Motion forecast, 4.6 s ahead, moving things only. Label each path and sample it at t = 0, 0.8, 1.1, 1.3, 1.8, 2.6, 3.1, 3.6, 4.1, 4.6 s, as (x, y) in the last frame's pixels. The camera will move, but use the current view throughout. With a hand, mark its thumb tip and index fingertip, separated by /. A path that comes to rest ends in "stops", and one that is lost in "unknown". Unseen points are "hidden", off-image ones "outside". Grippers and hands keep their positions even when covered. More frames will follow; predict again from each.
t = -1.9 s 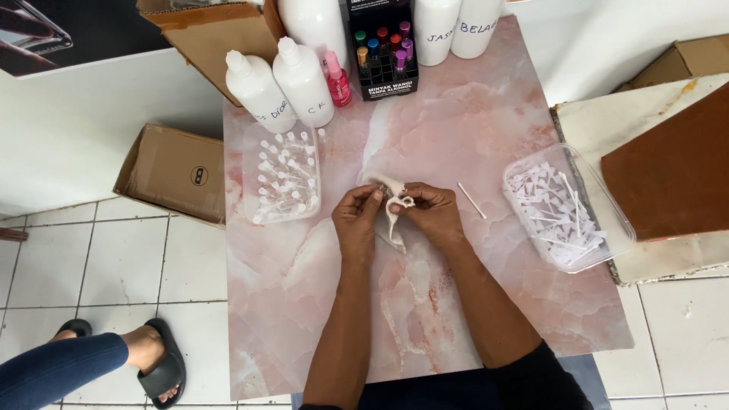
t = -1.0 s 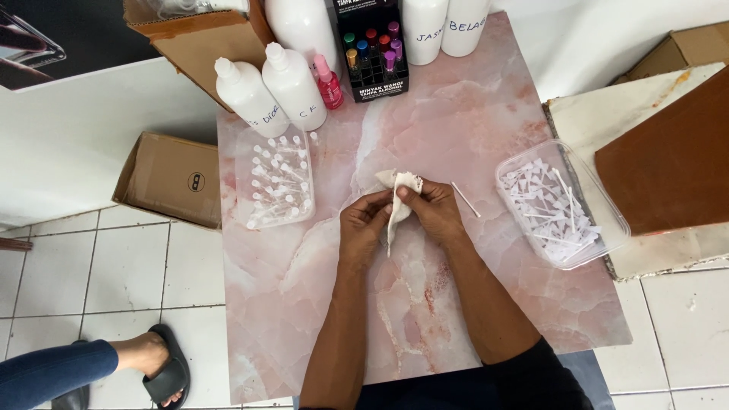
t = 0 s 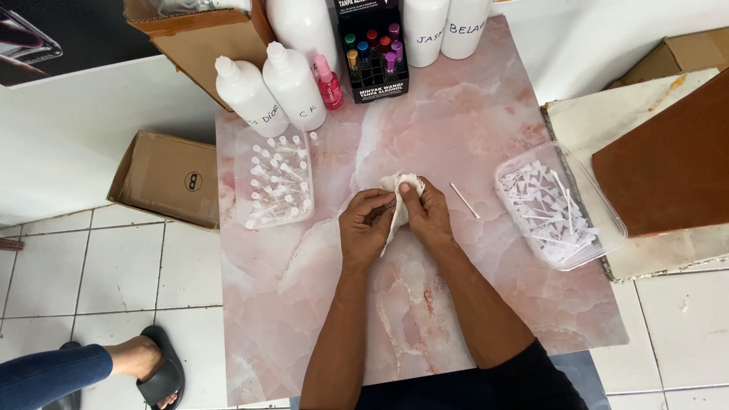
cream cloth: (400, 203) (399, 207) (386, 208) (382, 207) (381, 215) (384, 211) (387, 204) (390, 206) (397, 206) (384, 213)
left hand: (396, 207)/(394, 194) (398, 203)/(386, 190) (381, 198)/(373, 179) (380, 199)/(372, 186) (382, 199)/(381, 195) (373, 196)/(371, 187) (383, 203)/(381, 188) (378, 202)/(383, 192) (400, 210)/(393, 194) (377, 199)/(370, 181)
right hand: (405, 186)/(399, 191) (395, 190)/(411, 177) (397, 193)/(388, 191) (383, 206)/(386, 191) (387, 204)/(382, 200) (387, 208)/(394, 209) (386, 197)/(385, 188) (395, 198)/(391, 195) (403, 193)/(396, 199) (381, 208)/(379, 194)

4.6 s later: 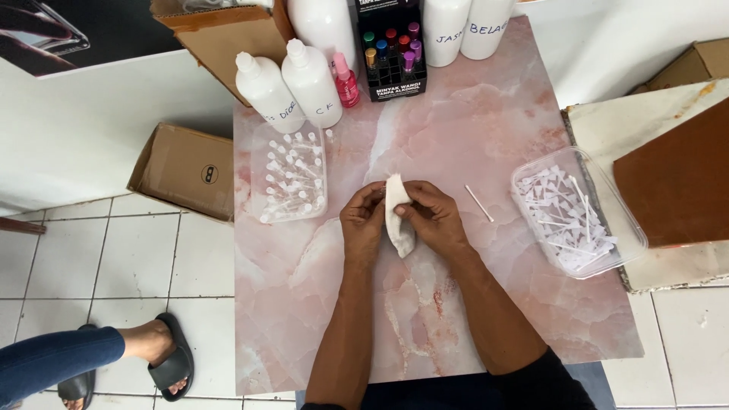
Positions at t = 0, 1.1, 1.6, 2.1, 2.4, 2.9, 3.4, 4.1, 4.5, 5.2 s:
cream cloth: (396, 213) (400, 208) (402, 207) (393, 211) (398, 215) (412, 202) (410, 204) (398, 191) (389, 182) (389, 182)
white cotton swab: (480, 203) (480, 203) (480, 203) (480, 203) (480, 203) (480, 203) (480, 203) (480, 203) (464, 194) (407, 197)
left hand: (389, 199)/(384, 180) (402, 205)/(392, 178) (406, 205)/(404, 186) (390, 197)/(382, 182) (399, 201)/(392, 184) (388, 198)/(389, 182) (408, 207)/(398, 190) (379, 198)/(377, 182) (377, 195)/(381, 177) (387, 198)/(393, 187)
right hand: (394, 208)/(392, 194) (403, 198)/(405, 190) (405, 194)/(404, 194) (392, 209)/(395, 191) (397, 202)/(400, 197) (407, 197)/(402, 196) (404, 195)/(403, 192) (444, 183)/(437, 169) (469, 196)/(469, 192) (418, 197)/(407, 195)

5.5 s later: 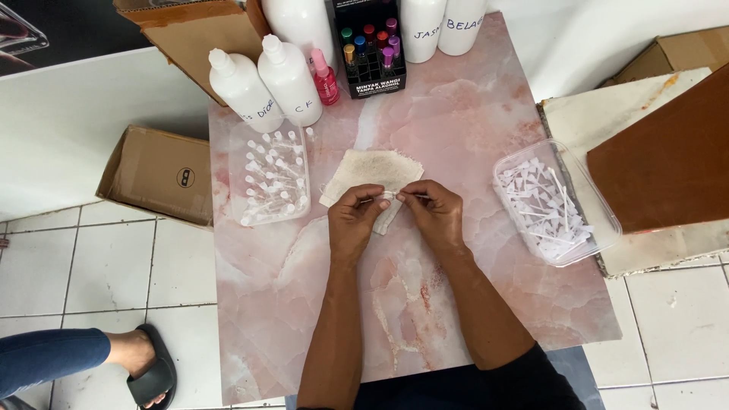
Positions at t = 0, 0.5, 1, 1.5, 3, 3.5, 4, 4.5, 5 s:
white cotton swab: (394, 196) (387, 189) (377, 199) (383, 188) (393, 179) (392, 186) (398, 187) (397, 188) (402, 185)
small clear glass vial: (380, 198) (375, 191) (365, 192) (364, 189) (366, 186) (365, 189) stops
left hand: (389, 202)/(381, 188) (381, 199)/(372, 181) (371, 196)/(367, 181) (372, 195)/(364, 182) (363, 191)/(362, 184) (370, 192)/(359, 174) (371, 196)/(365, 186) (373, 196)/(366, 182) (374, 201)/(365, 183)
right hand: (399, 195)/(400, 191) (415, 186)/(403, 173) (396, 199)/(392, 199) (406, 183)/(402, 178) (406, 180)/(415, 179) (392, 189)/(398, 191) (397, 189)/(399, 190) (400, 186)/(407, 185) (408, 182)/(415, 181)

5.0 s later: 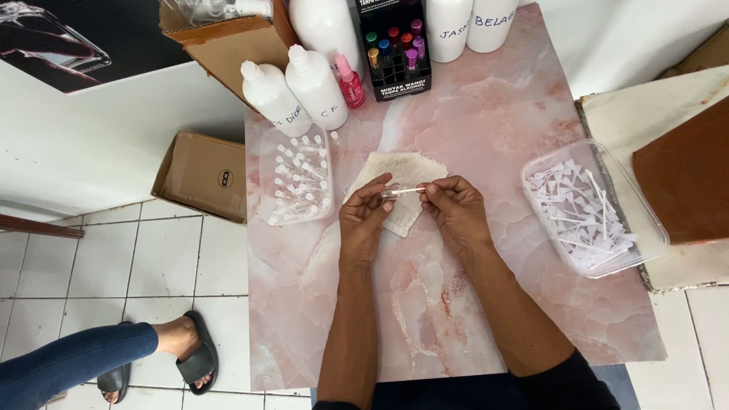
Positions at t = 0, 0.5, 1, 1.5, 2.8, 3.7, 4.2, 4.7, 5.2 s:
left hand: (393, 204)/(384, 185) (371, 187)/(395, 189) (392, 204)/(394, 192) (396, 208)/(388, 190) (393, 207)/(395, 195) (387, 201)/(390, 195) (398, 211)/(395, 191) stops
right hand: (428, 185)/(435, 184) (418, 191)/(427, 189) (416, 196)/(417, 200) (423, 193)/(431, 184) (413, 200)/(413, 203) (429, 191)/(434, 189) (423, 192)/(430, 189) (419, 194)/(424, 190) (431, 190)/(435, 187)

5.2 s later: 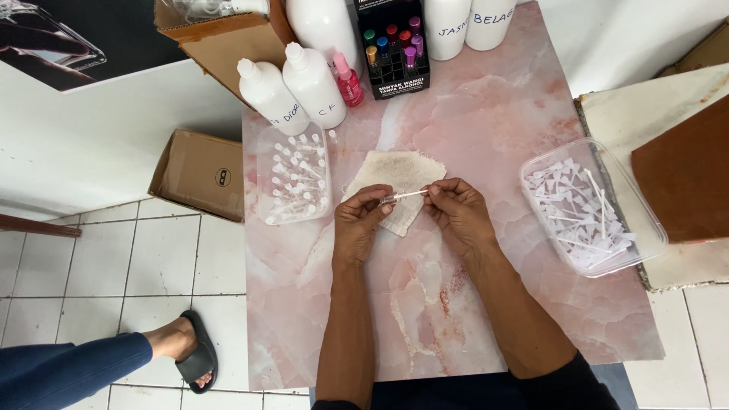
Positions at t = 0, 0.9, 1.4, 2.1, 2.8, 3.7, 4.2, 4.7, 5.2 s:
left hand: (393, 207)/(386, 194) (390, 201)/(392, 185) (393, 206)/(390, 191) (396, 207)/(388, 197) (381, 196)/(389, 192) (399, 211)/(389, 198) (393, 201)/(389, 187) (386, 198)/(388, 188) (394, 205)/(386, 191)
right hand: (430, 189)/(435, 186) (419, 191)/(426, 187) (415, 198)/(415, 200) (429, 189)/(436, 185) (416, 194)/(422, 190) (424, 191)/(429, 188) (418, 194)/(425, 190) (409, 197)/(416, 195) (423, 190)/(430, 186)

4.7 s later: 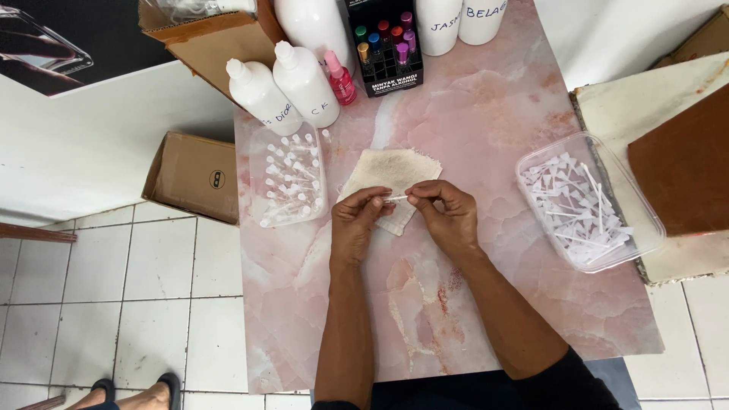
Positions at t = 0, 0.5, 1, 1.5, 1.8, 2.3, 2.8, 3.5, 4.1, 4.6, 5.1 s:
left hand: (382, 197)/(384, 187) (390, 205)/(381, 191) (398, 208)/(387, 201) (343, 186)/(389, 189) (389, 202)/(390, 191) (392, 209)/(381, 193) (388, 207)/(375, 195) (394, 202)/(395, 191) (406, 212)/(399, 193) (402, 206)/(396, 193) (398, 206)/(394, 194)
right hand: (405, 197)/(411, 194) (419, 188)/(426, 185) (414, 192)/(422, 188) (418, 187)/(425, 183) (412, 190)/(417, 188) (413, 193)/(416, 187) (424, 187)/(430, 182) (410, 192)/(415, 191) (409, 193)/(414, 189) (406, 195)/(405, 200) (412, 189)/(417, 184)

